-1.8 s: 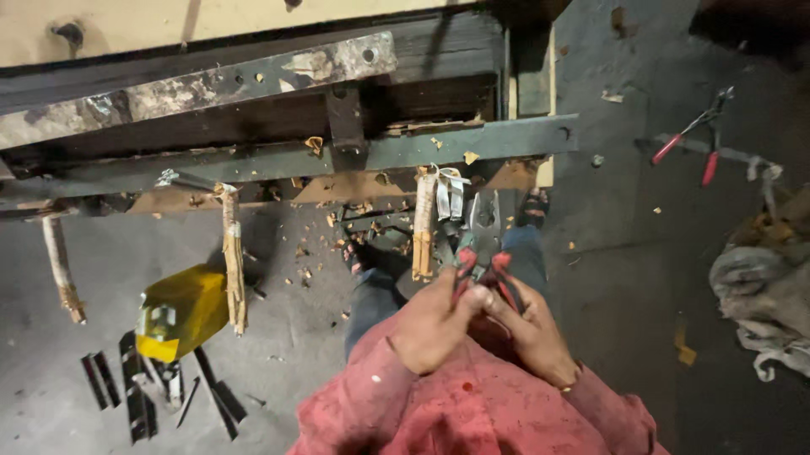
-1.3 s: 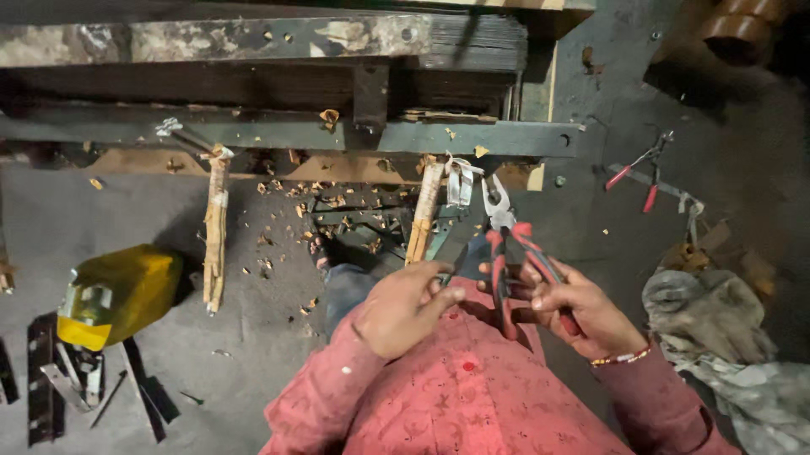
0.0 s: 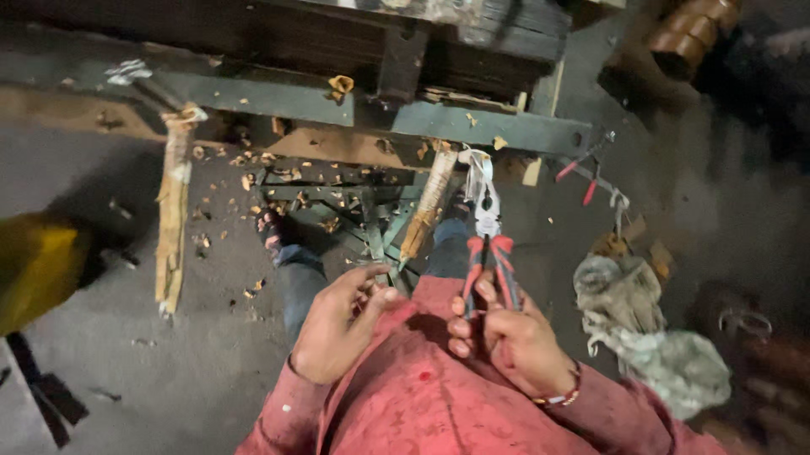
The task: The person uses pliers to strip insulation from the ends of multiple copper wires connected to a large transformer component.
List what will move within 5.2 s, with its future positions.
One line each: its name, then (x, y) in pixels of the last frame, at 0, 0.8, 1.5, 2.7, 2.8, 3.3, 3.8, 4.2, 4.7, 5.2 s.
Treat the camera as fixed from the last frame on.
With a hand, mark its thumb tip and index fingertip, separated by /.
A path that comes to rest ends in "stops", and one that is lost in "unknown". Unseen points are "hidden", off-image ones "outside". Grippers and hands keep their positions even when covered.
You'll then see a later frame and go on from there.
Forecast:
red and black combination pliers: (489, 245) (512, 259) (514, 248) (511, 244) (516, 243) (521, 242) (526, 276) (754, 168) (560, 211) (530, 247)
left hand: (391, 294)/(387, 268) (500, 257)/(473, 237) (509, 242)/(494, 240) (491, 230)/(487, 223) (478, 223)/(473, 214) (453, 198)/(460, 204) (449, 189)/(466, 196) (437, 181)/(464, 190) (409, 185)/(463, 201) (431, 182)/(474, 202)
right hand: (484, 332)/(487, 294) (539, 338)/(506, 302) (535, 303)/(504, 272) (494, 308)/(495, 283) (504, 311)/(504, 286) (537, 323)/(528, 295) (548, 328)/(537, 296) (646, 223)/(692, 176) (577, 230)/(570, 183) (536, 283)/(544, 229)

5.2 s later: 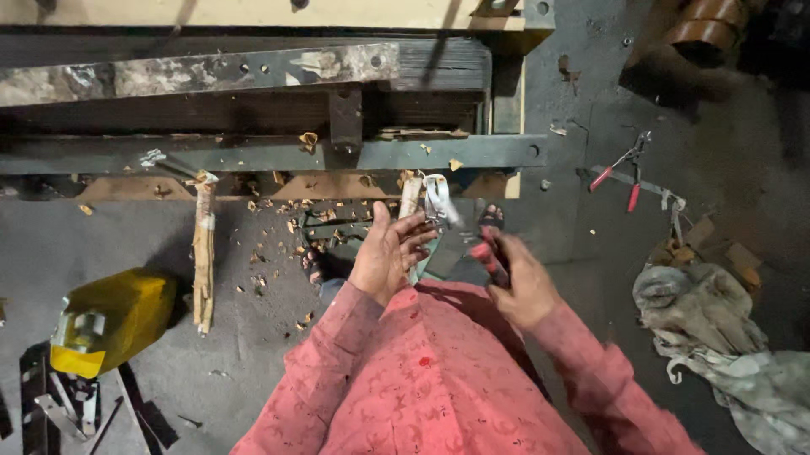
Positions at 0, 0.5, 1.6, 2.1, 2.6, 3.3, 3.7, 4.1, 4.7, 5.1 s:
red and black combination pliers: (480, 250) (480, 266) (483, 283) (475, 265) (472, 262) (459, 263) (452, 266) (444, 270) (448, 265) (491, 176)
left hand: (377, 207)/(430, 218) (416, 217)/(425, 219) (440, 218)/(429, 217) (423, 255)/(430, 256) (456, 259)/(458, 271) (462, 254)/(473, 265) (465, 258)/(475, 281) (456, 264)/(460, 285) (447, 265)/(444, 275) (437, 221)/(443, 205)
right hand: (492, 283)/(489, 232) (512, 319)/(474, 297) (499, 332)/(483, 294) (509, 309)/(468, 299) (512, 304)/(471, 291) (487, 306)/(446, 309) (464, 318)/(433, 291) (447, 332)/(425, 294) (451, 325)/(440, 293) (510, 214)/(495, 161)

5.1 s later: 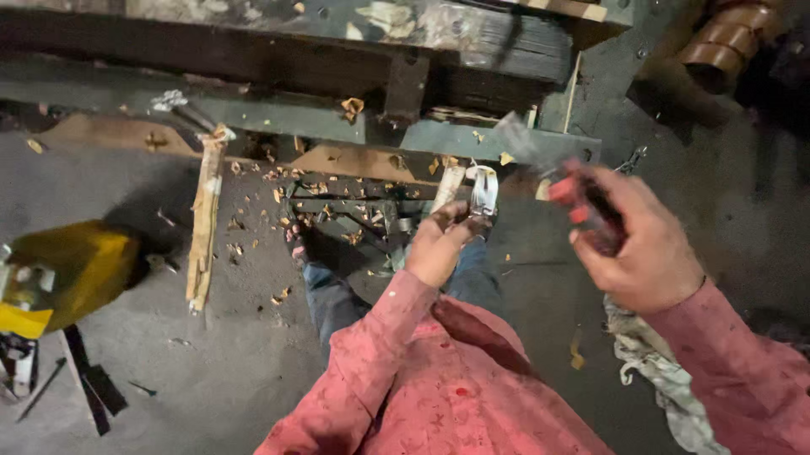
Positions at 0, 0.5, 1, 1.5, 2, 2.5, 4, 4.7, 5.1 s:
red and black combination pliers: (566, 190) (603, 126) (518, 212) (584, 250) (501, 265) (493, 268) (474, 270) (493, 266) (525, 253)
left hand: (471, 222)/(476, 204) (465, 237)/(475, 202) (456, 238)/(468, 207) (438, 216)/(456, 203) (444, 216)/(459, 214) (466, 249)/(466, 266) (471, 255)/(467, 275) (459, 226)/(465, 234) (458, 200)/(468, 192)
right hand: (578, 235)/(578, 174) (579, 195)/(569, 126) (547, 251)/(532, 188) (547, 309)/(551, 253) (504, 331)/(482, 296) (542, 344)/(484, 280) (464, 340)/(443, 302) (495, 344)/(471, 284) (513, 307)/(525, 276)

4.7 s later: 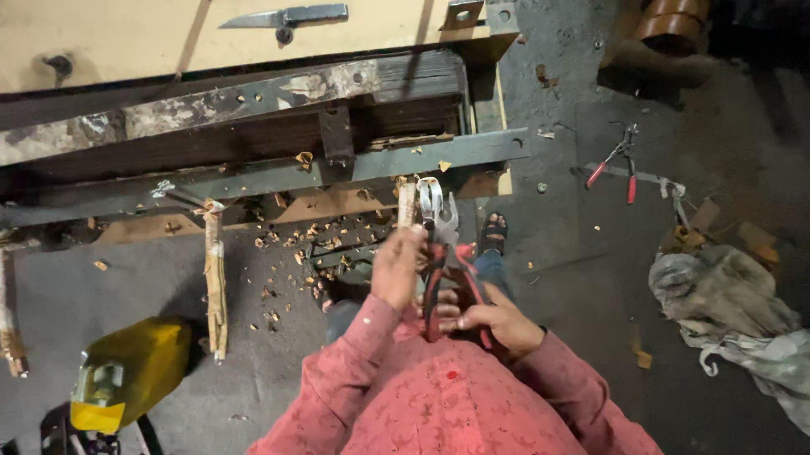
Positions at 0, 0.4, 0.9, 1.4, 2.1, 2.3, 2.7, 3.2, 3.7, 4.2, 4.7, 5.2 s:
red and black combination pliers: (449, 257) (479, 240) (438, 268) (425, 247) (415, 242) (409, 243) (423, 248) (417, 248) (421, 245) (417, 251) (414, 249) (430, 269)
left hand: (417, 233)/(427, 239) (415, 213)/(426, 205) (425, 249)/(435, 255) (433, 250)/(436, 234) (419, 244)/(428, 237) (418, 243)/(427, 233) (435, 265)/(419, 237) (427, 269)/(428, 246) (439, 267)/(428, 241) (428, 269)/(429, 247) (423, 269)/(425, 248) (440, 267)/(435, 261)
right hand: (467, 324)/(438, 279) (479, 289)/(488, 261) (451, 319)/(443, 292) (404, 293)/(421, 245) (386, 284)/(406, 243) (378, 292)/(402, 240) (393, 306)/(381, 302) (388, 301)/(391, 297) (395, 322)/(398, 317) (389, 306)/(389, 290) (386, 300)/(392, 287) (421, 332)/(415, 295)

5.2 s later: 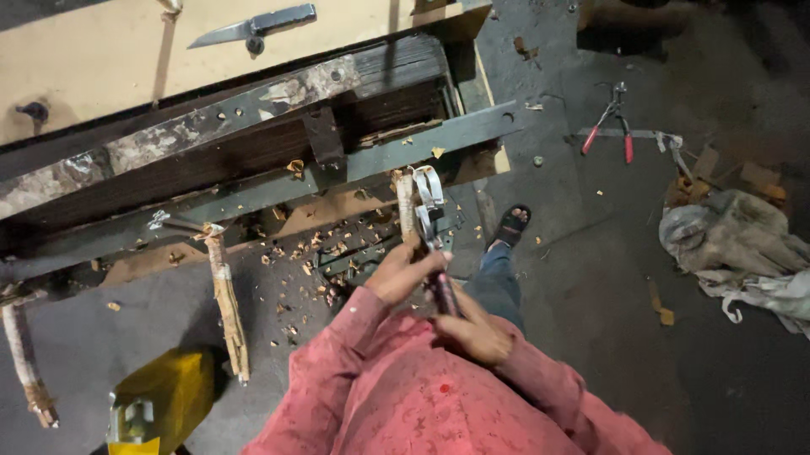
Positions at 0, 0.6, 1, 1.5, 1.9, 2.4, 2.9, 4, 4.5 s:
red and black combination pliers: (437, 262) (475, 242) (476, 234) (481, 236) (483, 222) (499, 231) (498, 242) (484, 239) (485, 258)
left hand: (446, 259)/(441, 254) (421, 211)/(427, 211) (433, 215)/(435, 215) (428, 208)/(431, 216) (416, 209)/(419, 214) (426, 206)/(425, 208) (427, 207)/(431, 209) (430, 209)/(435, 213) (420, 213)/(424, 214)
right hand: (437, 324)/(426, 290) (502, 302)/(471, 270) (512, 282)/(491, 265) (511, 261)/(501, 256) (525, 235)/(495, 229) (536, 263)/(513, 248) (527, 280)/(517, 267) (517, 277)/(502, 268) (510, 276)/(491, 278)

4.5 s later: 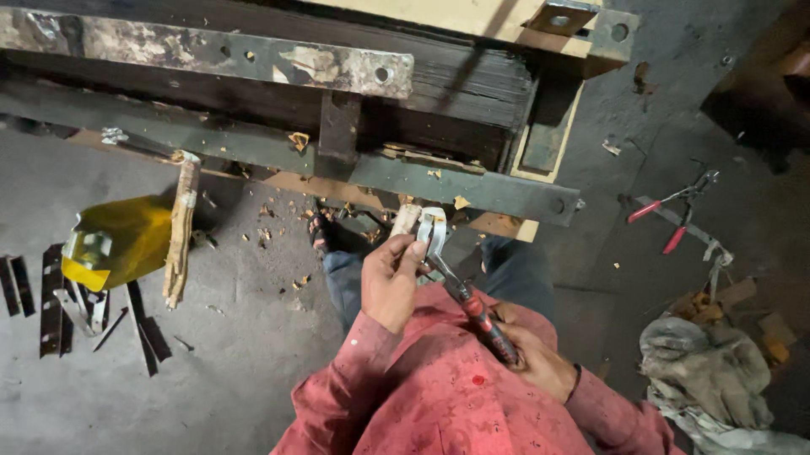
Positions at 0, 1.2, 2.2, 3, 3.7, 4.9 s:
red and black combination pliers: (472, 305) (499, 343) (492, 339) (488, 288) hidden outside
left hand: (422, 245)/(428, 245) (450, 241)/(453, 239) (434, 217)/(435, 235) (366, 266)/(378, 252) (228, 309)/(248, 297) (183, 285)/(200, 278)
right hand: (486, 341)/(467, 326) (497, 409)/(489, 388) (483, 400)/(482, 382) (474, 324)/(473, 299) (204, 273)/(195, 248) outside

